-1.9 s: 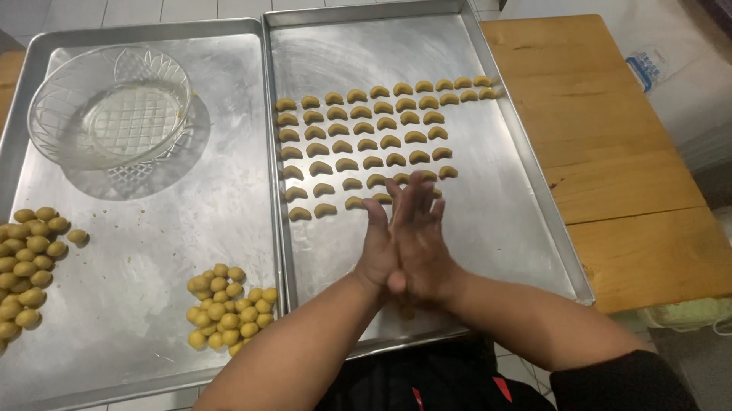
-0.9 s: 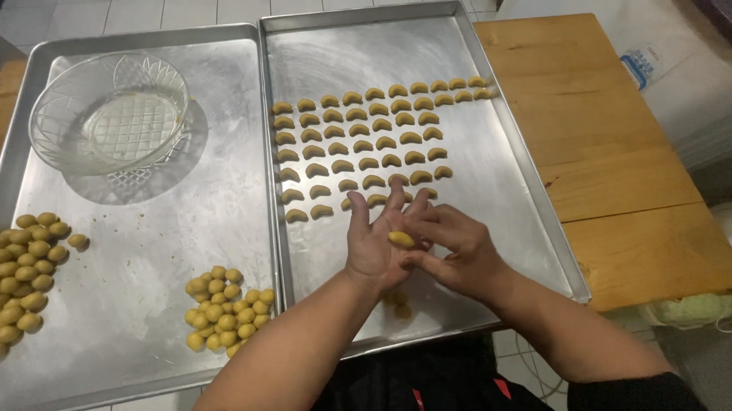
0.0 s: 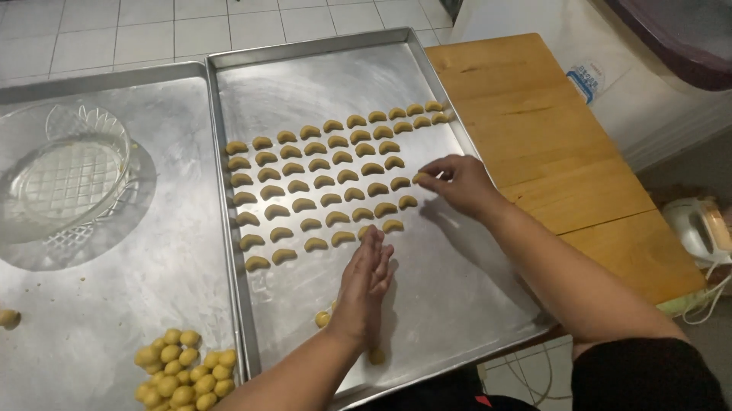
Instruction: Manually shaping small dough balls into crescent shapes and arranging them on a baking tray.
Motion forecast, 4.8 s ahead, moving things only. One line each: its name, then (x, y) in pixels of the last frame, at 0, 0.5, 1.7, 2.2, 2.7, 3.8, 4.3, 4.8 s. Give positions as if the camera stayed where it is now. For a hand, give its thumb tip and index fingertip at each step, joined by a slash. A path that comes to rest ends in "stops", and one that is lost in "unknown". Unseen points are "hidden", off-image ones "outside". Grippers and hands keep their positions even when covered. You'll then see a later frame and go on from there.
small yellow dough piece: (421, 178) (406, 145) stops
small yellow dough piece: hidden (369, 294) (370, 286) hidden hidden hidden (367, 283) (384, 283)
left hand: (365, 242)/(373, 228) (359, 236)/(369, 225) (307, 226)/(383, 220) (318, 319)/(355, 227) (310, 242)/(378, 220) (306, 239)/(382, 211) (306, 239)/(357, 214) (361, 248)/(355, 232)
right hand: (415, 181)/(418, 178) (406, 144)/(406, 140) (363, 268)/(344, 222) (342, 314)/(362, 221) (358, 292)/(380, 199) (354, 296)/(374, 204) (365, 291)/(360, 267) (382, 284)/(376, 273)

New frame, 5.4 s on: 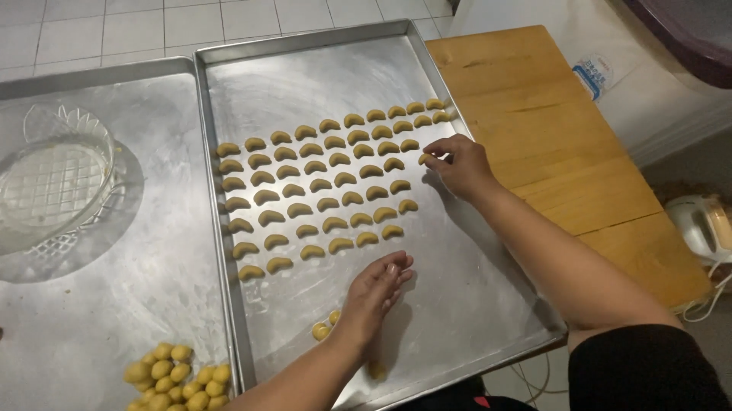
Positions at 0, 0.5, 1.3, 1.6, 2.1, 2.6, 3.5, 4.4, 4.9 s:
small yellow dough piece: (376, 371) (376, 371) (376, 362) (372, 304) hidden hidden hidden hidden (374, 300)
left hand: (396, 265)/(406, 254) (398, 265)/(404, 253) (371, 237)/(384, 233) (347, 233)/(404, 233) (283, 249)/(369, 221) (322, 259)/(409, 228) (308, 267)/(381, 220) (301, 261)/(385, 215) (315, 255)/(369, 219)
right hand: (425, 158)/(426, 153) (416, 162)/(415, 153) (376, 373)/(380, 357) (368, 320)/(366, 301) (346, 350)/(339, 253) (361, 318)/(378, 207) (355, 374)/(362, 244) (364, 300)/(387, 196) (373, 315)/(368, 292)

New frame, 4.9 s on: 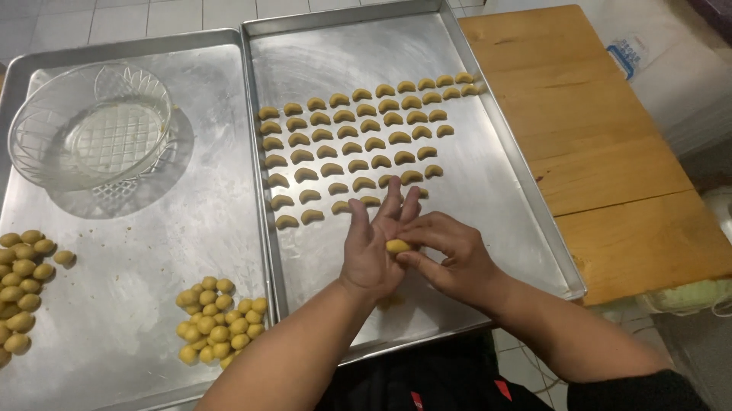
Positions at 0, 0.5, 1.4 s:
small yellow dough piece: (398, 245) (416, 238) (449, 147)
left hand: (346, 202)/(396, 177) (396, 205)/(402, 195) (397, 195)/(411, 195)
right hand: (396, 258)/(393, 237) (418, 237)/(417, 224) (447, 156)/(452, 138)

